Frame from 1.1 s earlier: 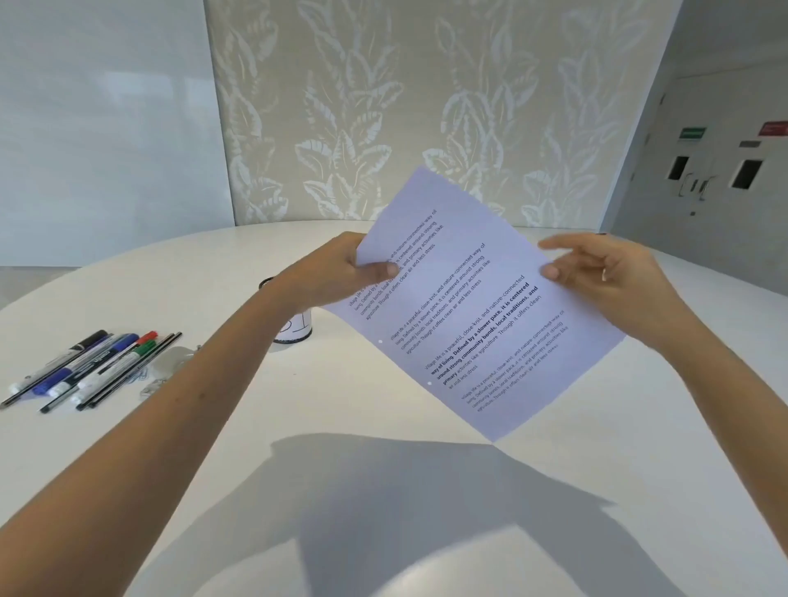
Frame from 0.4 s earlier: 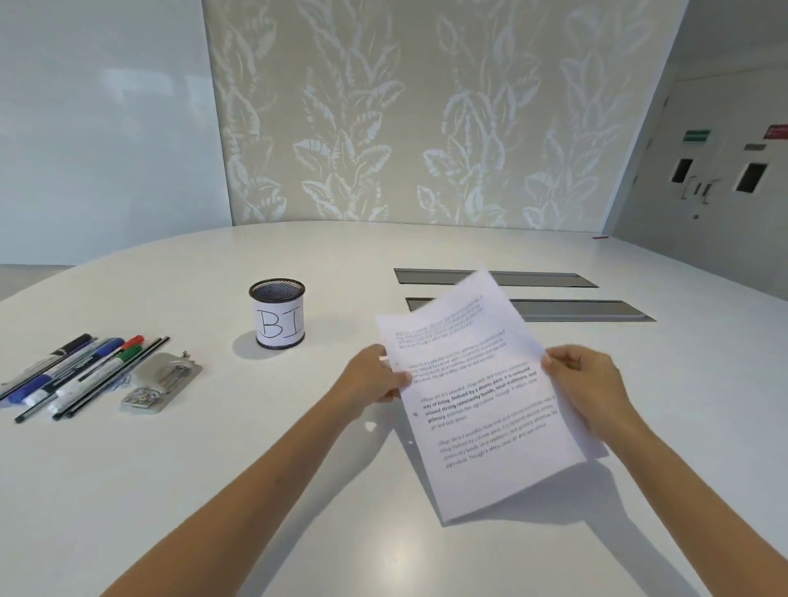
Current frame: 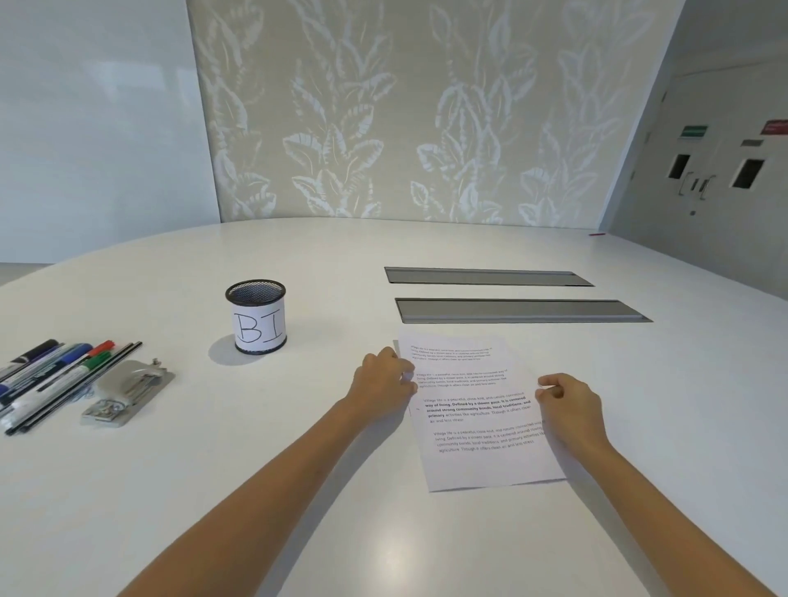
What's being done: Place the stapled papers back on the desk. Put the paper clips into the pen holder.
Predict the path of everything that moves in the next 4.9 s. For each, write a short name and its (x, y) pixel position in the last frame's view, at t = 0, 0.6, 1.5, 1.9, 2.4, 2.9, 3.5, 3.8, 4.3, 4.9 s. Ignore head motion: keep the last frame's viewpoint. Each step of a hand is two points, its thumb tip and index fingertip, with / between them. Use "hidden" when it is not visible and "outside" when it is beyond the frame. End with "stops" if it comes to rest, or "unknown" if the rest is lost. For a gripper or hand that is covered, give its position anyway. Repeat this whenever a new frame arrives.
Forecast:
stapled printed papers: (474, 406) (484, 385) (484, 386) (470, 383) stops
tiny metal clip: hidden hidden hidden hidden (232, 416) (232, 416) (232, 416) (232, 416) (206, 446) (227, 452)
left hand: (413, 383)/(408, 381) (419, 361)/(417, 364) (420, 366)/(416, 366) (419, 361)/(413, 339) (230, 375)/(246, 357) (179, 414)/(204, 393) (177, 416)/(200, 395) (176, 416)/(196, 403) stops
right hand: (545, 392)/(538, 383) (540, 381)/(539, 377) (542, 379)/(539, 378) (543, 365)/(549, 365) (341, 401)/(348, 380) (205, 453)/(232, 395) (202, 496)/(291, 433) (150, 495)/(233, 427) (214, 460)/(196, 443) (228, 439)/(217, 448)

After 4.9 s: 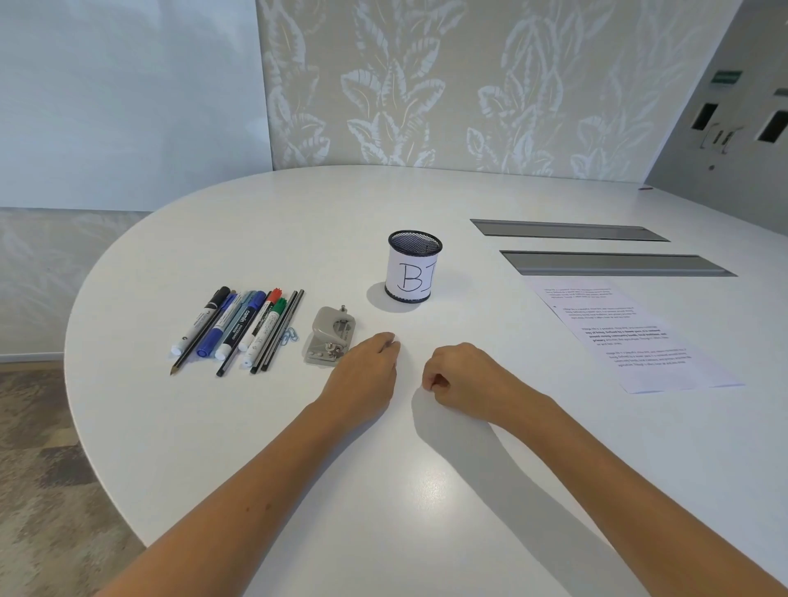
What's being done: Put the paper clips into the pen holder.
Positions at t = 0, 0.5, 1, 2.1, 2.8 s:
tiny metal clip: (430, 389) (476, 302) (421, 226) hidden hidden
right hand: (444, 377)/(427, 385) (477, 298)/(477, 293) (426, 225)/(424, 223) (484, 333)/(502, 339) (429, 412)/(422, 372)

